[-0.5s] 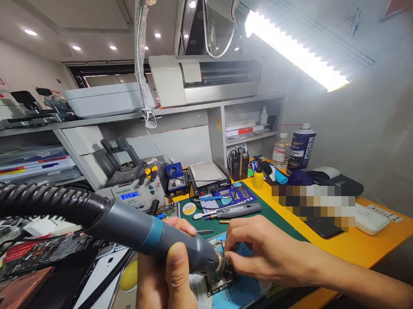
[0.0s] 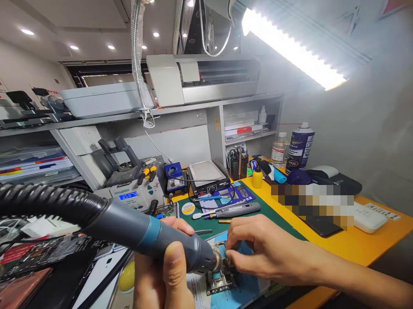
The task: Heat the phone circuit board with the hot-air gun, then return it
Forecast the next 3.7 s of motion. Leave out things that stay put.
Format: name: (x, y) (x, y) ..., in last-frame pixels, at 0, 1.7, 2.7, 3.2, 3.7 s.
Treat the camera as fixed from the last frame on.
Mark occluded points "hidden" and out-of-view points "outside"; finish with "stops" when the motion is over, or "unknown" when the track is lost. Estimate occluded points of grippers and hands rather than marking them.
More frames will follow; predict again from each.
hot-air gun with black hose: (152, 236) hidden (98, 117) (100, 128) (100, 127)

